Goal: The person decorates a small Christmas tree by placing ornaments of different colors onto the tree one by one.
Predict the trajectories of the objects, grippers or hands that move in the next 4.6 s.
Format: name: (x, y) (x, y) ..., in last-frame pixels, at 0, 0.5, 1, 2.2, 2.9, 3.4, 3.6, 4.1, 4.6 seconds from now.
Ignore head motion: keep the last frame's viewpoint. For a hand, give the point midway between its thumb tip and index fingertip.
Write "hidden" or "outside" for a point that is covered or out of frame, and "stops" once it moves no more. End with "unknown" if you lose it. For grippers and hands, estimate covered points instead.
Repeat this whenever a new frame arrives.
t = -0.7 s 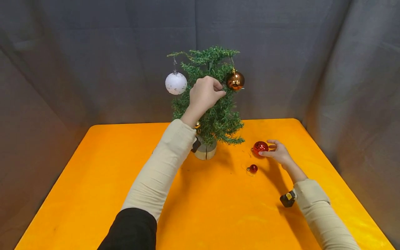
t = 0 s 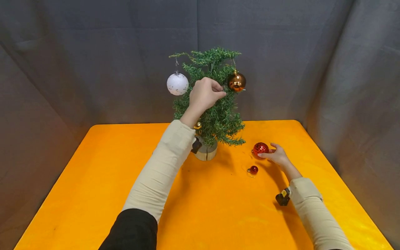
large red textured bauble: (261, 150) (261, 150) (263, 149) (268, 135) (267, 123) (263, 119) (261, 117) (255, 112) (251, 107)
right hand: (262, 147) (260, 147) (261, 147) (265, 132) (264, 122) (262, 117) (260, 116) (255, 113) (253, 109)

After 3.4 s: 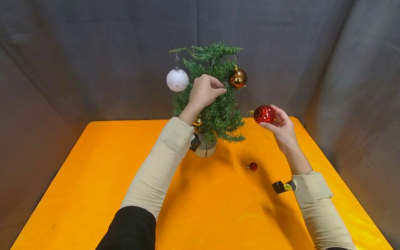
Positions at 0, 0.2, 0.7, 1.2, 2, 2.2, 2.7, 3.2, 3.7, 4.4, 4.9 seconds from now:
large red textured bauble: (264, 116) (262, 114) (257, 109) (254, 104) (246, 101) (246, 101) (246, 105) (239, 115) (236, 118) (232, 116) (227, 108)
left hand: (225, 91) (225, 92) (224, 91) (224, 95) (232, 98) (232, 99) (230, 95) (231, 95) (231, 95) (225, 94) (225, 87)
right hand: (262, 114) (261, 113) (256, 110) (253, 106) (247, 103) (247, 102) (246, 106) (239, 114) (230, 100) (225, 97) (227, 90)

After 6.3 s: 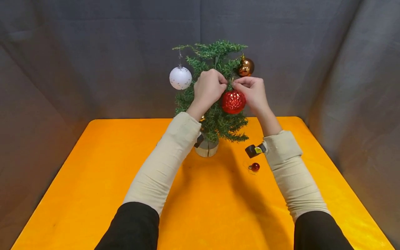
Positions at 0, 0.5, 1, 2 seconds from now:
large red textured bauble: (234, 101) (241, 108) stops
right hand: (231, 86) (232, 88) (237, 90) (249, 98)

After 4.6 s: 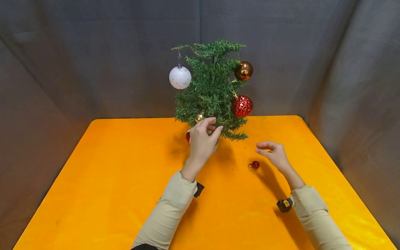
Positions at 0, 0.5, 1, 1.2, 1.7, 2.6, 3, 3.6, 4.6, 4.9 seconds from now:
small dark red bauble: (256, 165) (256, 165) (256, 165) (255, 165) (255, 164) (252, 163) (252, 159) (249, 151) (246, 144) (245, 142)
right hand: (254, 146) (254, 154) (254, 160) (253, 161) (252, 162) (249, 160) (250, 157) (246, 150) (244, 143) (243, 141)

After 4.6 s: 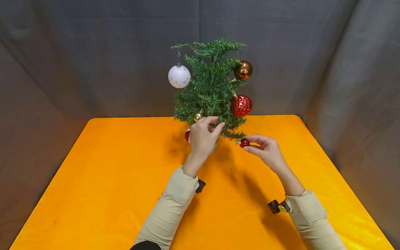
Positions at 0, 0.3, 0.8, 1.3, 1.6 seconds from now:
small dark red bauble: (245, 143) (244, 141) (242, 139) (240, 135) (240, 133)
left hand: (222, 121) (222, 121) (221, 122) (222, 127) (226, 133)
right hand: (243, 142) (242, 140) (240, 138) (239, 135) (238, 133)

